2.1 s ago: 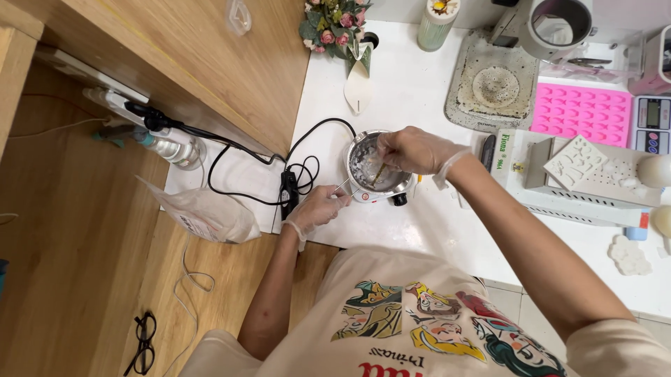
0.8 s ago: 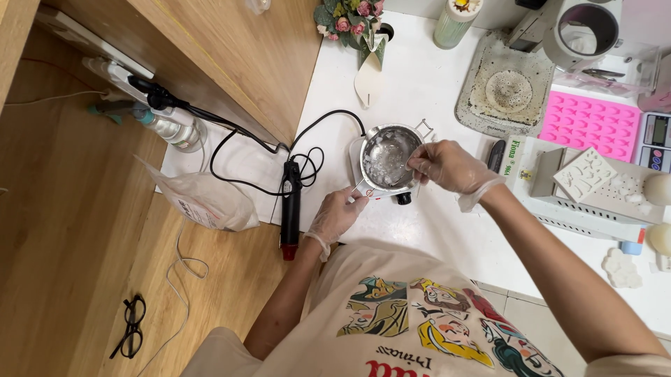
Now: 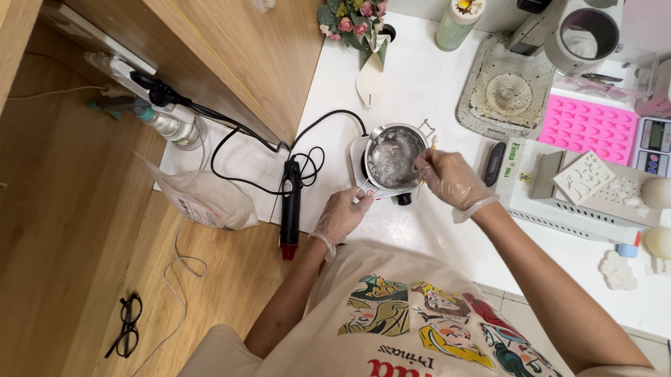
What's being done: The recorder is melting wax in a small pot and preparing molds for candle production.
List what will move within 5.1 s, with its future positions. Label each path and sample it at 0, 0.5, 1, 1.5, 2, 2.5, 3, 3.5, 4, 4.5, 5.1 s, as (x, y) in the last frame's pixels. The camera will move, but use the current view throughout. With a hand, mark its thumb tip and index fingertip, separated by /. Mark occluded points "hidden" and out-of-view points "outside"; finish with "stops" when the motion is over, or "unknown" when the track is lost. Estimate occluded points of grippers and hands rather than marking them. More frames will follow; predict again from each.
thin gold stirring spoon: (421, 164) (419, 162) (408, 153) (413, 141) (410, 143) (413, 146) (411, 169) (407, 179) (392, 179) (401, 162) (402, 141)
left hand: (371, 199)/(364, 200) (373, 199)/(367, 200) (371, 196)/(365, 198) (368, 192)/(356, 192) (369, 194)/(356, 195) (369, 195)/(355, 197) (368, 196)/(353, 201) (369, 198)/(356, 203) (368, 197)/(358, 201) (363, 197)/(356, 207) (364, 186)/(355, 194)
right hand: (418, 161)/(420, 165) (423, 156)/(425, 160) (418, 161)/(413, 151) (437, 150)/(427, 141) (437, 154)/(432, 147) (447, 157)/(440, 143) (447, 184)/(446, 185) (442, 195)/(426, 188) (406, 200)/(396, 197) (416, 163)/(408, 155) (424, 140)/(415, 135)

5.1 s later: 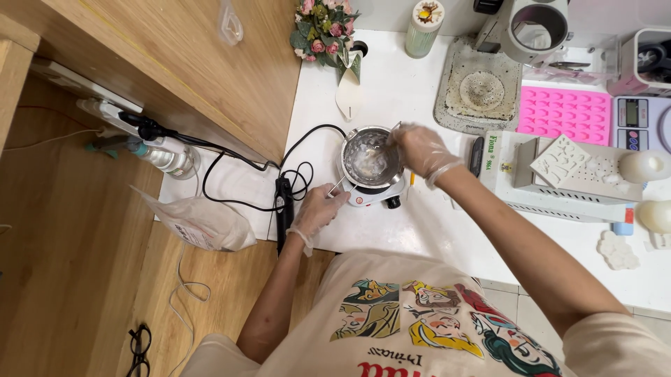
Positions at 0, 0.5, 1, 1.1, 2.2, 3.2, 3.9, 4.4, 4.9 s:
thin gold stirring spoon: (382, 148) (392, 157) stops
clear disposable glove: hidden hidden hidden hidden (477, 192) (509, 206) (512, 197) (513, 175) (503, 190)
left hand: (350, 194)/(343, 203) (341, 194)/(311, 168) (427, 209)/(426, 199) (421, 188)/(426, 181) (448, 140)/(451, 146) (452, 136)/(447, 149) (447, 146)/(445, 153) (441, 171)/(442, 177) (427, 116)/(442, 129)
right hand: (402, 146)/(394, 141) (408, 141)/(411, 123) (410, 137)/(379, 139) (410, 139)/(379, 143) (455, 153)/(461, 113) (544, 153)/(473, 141) (538, 152)/(475, 138) (568, 131)/(498, 106) (535, 143)/(465, 130)

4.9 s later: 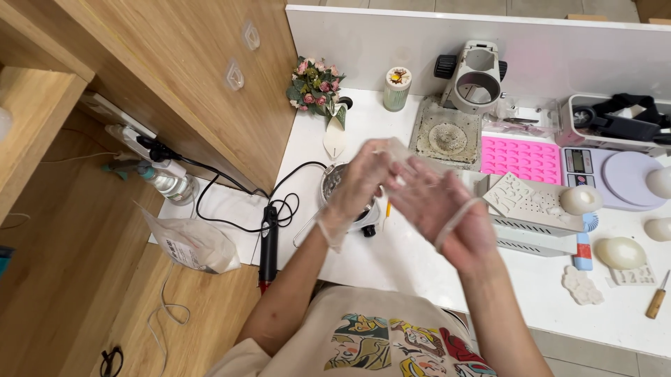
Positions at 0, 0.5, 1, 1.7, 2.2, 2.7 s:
clear disposable glove: (430, 197) (440, 236) (449, 221) (414, 254) stops
left hand: (384, 149)/(397, 159) (412, 147)/(410, 165) (473, 175)/(466, 175) (413, 169)/(427, 172) (384, 133)/(389, 123) (429, 186)/(429, 153)
right hand: (458, 167)/(412, 159) (458, 268)/(432, 219) (457, 244)/(483, 199) (397, 219)/(412, 215) (386, 198)/(392, 186) (430, 189)/(433, 187)

